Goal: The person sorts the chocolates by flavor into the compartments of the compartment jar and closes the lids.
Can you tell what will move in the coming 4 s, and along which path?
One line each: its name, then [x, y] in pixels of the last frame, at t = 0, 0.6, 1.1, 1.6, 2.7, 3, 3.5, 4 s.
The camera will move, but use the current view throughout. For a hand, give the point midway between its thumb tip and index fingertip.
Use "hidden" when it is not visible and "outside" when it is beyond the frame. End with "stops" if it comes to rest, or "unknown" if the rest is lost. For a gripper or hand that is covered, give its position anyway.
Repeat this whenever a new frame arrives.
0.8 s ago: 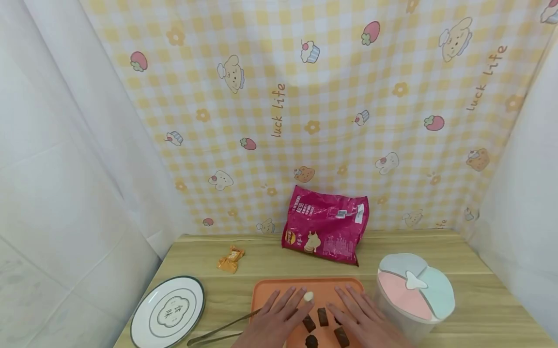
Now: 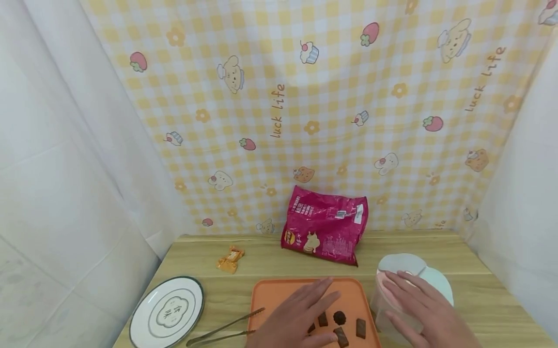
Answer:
left hand: [334, 316] [370, 305] [385, 289] [388, 286] [387, 276] [387, 269] [389, 262] [388, 262]
right hand: [382, 300] [401, 300] [400, 296] [399, 296] [405, 292] [409, 289] [415, 282] [421, 281]

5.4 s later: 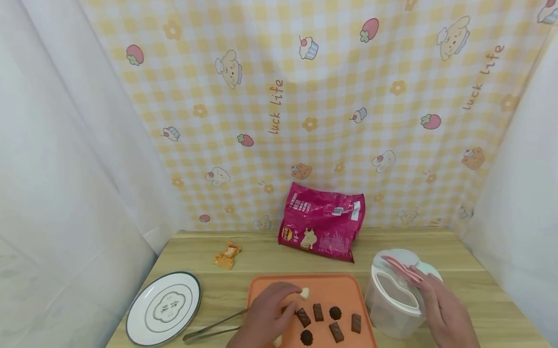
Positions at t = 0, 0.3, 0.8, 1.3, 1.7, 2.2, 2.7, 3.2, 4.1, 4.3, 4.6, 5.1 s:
metal tongs: [220, 328] [220, 328] [220, 328] [229, 319] [228, 319] [229, 318] [230, 318] [234, 323] [241, 332] stops
left hand: [298, 300] [271, 305] [239, 309] [228, 324] [226, 327] [224, 330] [225, 329] [230, 334] [238, 346] [240, 347] outside outside

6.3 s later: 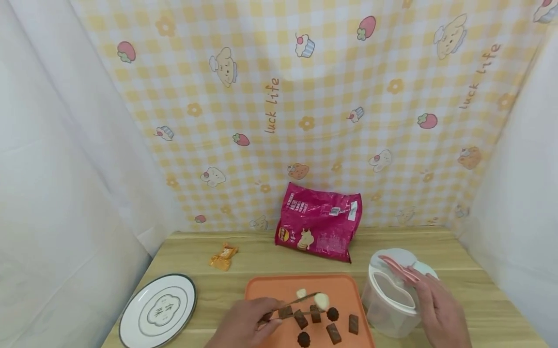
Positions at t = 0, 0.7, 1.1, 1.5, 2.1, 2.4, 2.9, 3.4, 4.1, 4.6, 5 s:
metal tongs: [281, 313] [345, 303] [352, 304] [352, 305] [350, 305] [337, 304] [290, 307] [267, 307] stops
white heart-shaped chocolate: [322, 301] [386, 288] [393, 291] [393, 291] [379, 316] stops
left hand: [281, 318] [344, 308] [352, 310] [353, 312] [350, 311] [338, 311] [291, 315] [268, 315] stops

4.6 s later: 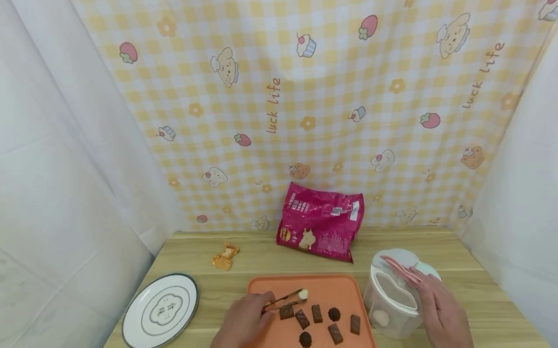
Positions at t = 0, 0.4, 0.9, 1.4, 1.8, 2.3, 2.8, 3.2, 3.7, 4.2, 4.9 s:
metal tongs: [271, 306] [271, 306] [275, 302] [302, 299] [334, 295] [345, 295] [345, 296] [343, 297] [314, 300] [270, 300] [248, 301]
white heart-shaped chocolate: [303, 294] [303, 294] [311, 286] [344, 281] [378, 279] [386, 279] [386, 279] [390, 328] stops
left hand: [271, 316] [272, 315] [276, 308] [303, 301] [335, 299] [348, 299] [348, 302] [346, 302] [318, 302] [272, 302] [251, 304]

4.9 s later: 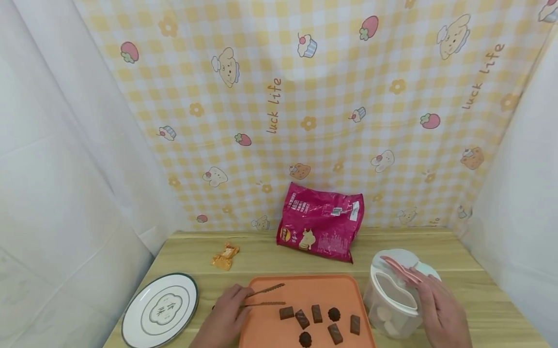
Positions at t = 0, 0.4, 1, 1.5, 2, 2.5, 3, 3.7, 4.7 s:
left hand: [251, 304] [245, 307] [246, 308] [273, 296] [343, 291] [376, 275] [391, 259] [388, 268] [385, 284]
right hand: [415, 280] [415, 281] [415, 280] [414, 281] [415, 279] [414, 279] [414, 279] [403, 283] [396, 294]

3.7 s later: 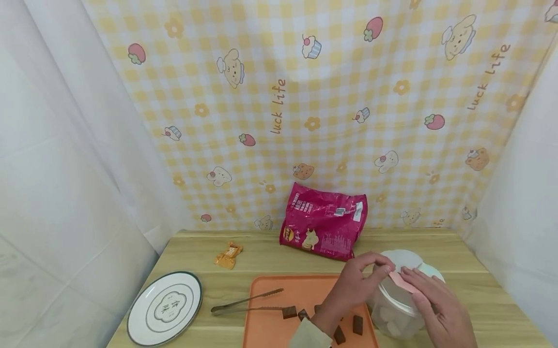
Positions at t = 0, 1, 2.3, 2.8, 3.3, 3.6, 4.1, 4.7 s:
left hand: [392, 269] [388, 285] [405, 297] [412, 301] [399, 287] [408, 298] [406, 296] [404, 294]
right hand: [406, 284] [399, 294] [403, 296] [419, 301] [423, 307] [424, 314] [428, 302] [425, 307]

